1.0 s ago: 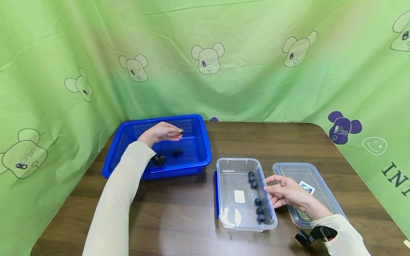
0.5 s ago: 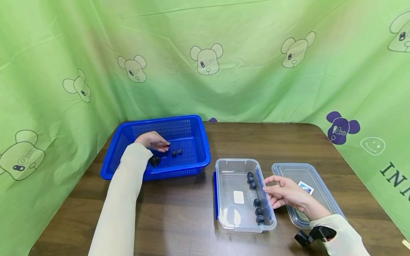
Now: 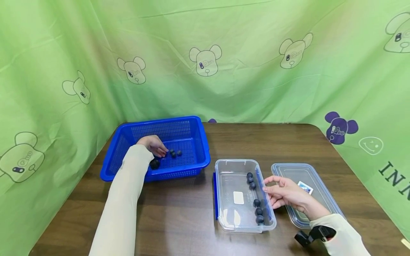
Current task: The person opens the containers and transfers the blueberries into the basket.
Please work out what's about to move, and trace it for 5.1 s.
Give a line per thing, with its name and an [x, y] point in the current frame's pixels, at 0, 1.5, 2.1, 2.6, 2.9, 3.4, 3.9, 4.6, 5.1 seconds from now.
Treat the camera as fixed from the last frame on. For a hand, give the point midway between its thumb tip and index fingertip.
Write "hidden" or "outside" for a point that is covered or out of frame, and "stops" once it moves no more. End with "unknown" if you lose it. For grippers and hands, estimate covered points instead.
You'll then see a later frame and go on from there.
dark blueberry: [252, 186] [252, 186] [252, 186] [252, 186] [252, 186] [252, 186] [254, 188] [255, 185] [248, 173]
left hand: [179, 151] [235, 144] [254, 168] [259, 177] [261, 184] [265, 189] [267, 190] [266, 185] [258, 173]

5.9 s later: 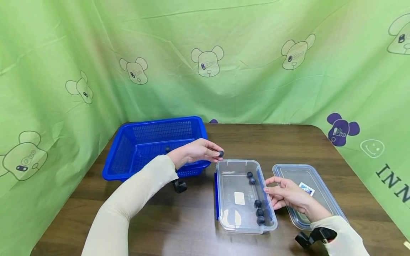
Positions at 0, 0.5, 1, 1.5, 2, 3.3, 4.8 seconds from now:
dark blueberry: [221, 154] [199, 142] [178, 132] [174, 138] [184, 148] hidden [193, 142]
left hand: [232, 153] [209, 141] [187, 132] [185, 137] [191, 148] [229, 138] [261, 184]

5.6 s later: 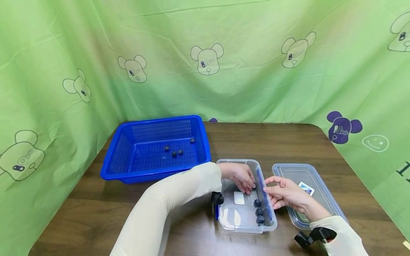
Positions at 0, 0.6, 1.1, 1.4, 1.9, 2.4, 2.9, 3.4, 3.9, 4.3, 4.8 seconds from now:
dark blueberry: [253, 186] [253, 187] [252, 179] [248, 166] [230, 145] [200, 134] [172, 129] [161, 136] [160, 150] [162, 163] [162, 163]
left hand: [265, 187] [264, 188] [263, 180] [258, 168] [241, 147] [210, 136] [182, 130] [172, 138] [173, 152] [172, 151] [176, 135]

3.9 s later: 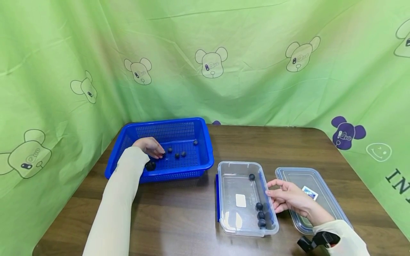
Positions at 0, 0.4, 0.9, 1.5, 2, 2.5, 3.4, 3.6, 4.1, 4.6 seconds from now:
dark blueberry: [163, 153] [165, 166] stops
left hand: [176, 153] [175, 153] [179, 136] [198, 133] [222, 144] [247, 165] [267, 200] [268, 203] [270, 206] [269, 208]

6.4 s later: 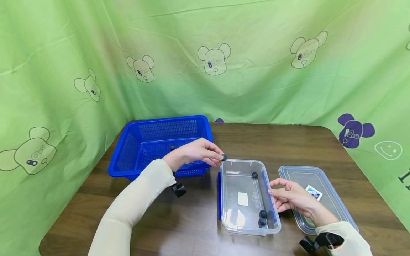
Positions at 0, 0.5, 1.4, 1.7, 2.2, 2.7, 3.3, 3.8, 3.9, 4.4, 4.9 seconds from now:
dark blueberry: [224, 158] [188, 142] [169, 144] [169, 150] [167, 154] [170, 151] stops
left hand: [233, 158] [198, 142] [181, 143] [182, 149] [180, 152] [181, 143] [196, 130] [222, 140] [227, 143] [254, 169] [267, 193]

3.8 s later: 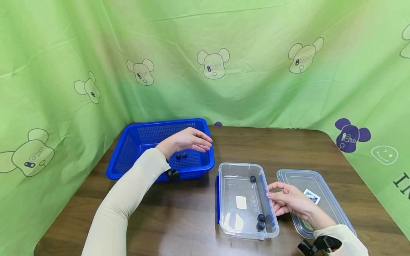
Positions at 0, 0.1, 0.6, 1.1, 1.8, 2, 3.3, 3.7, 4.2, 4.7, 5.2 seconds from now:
dark blueberry: [261, 218] [261, 218] [261, 218] [261, 218] [261, 218] [260, 218] [258, 207] [251, 184] [228, 157] [188, 137] [164, 134]
left hand: [221, 143] [226, 146] [252, 172] [265, 196] [271, 218] [271, 218] [267, 208] [261, 185] [237, 158] [198, 139] [175, 136]

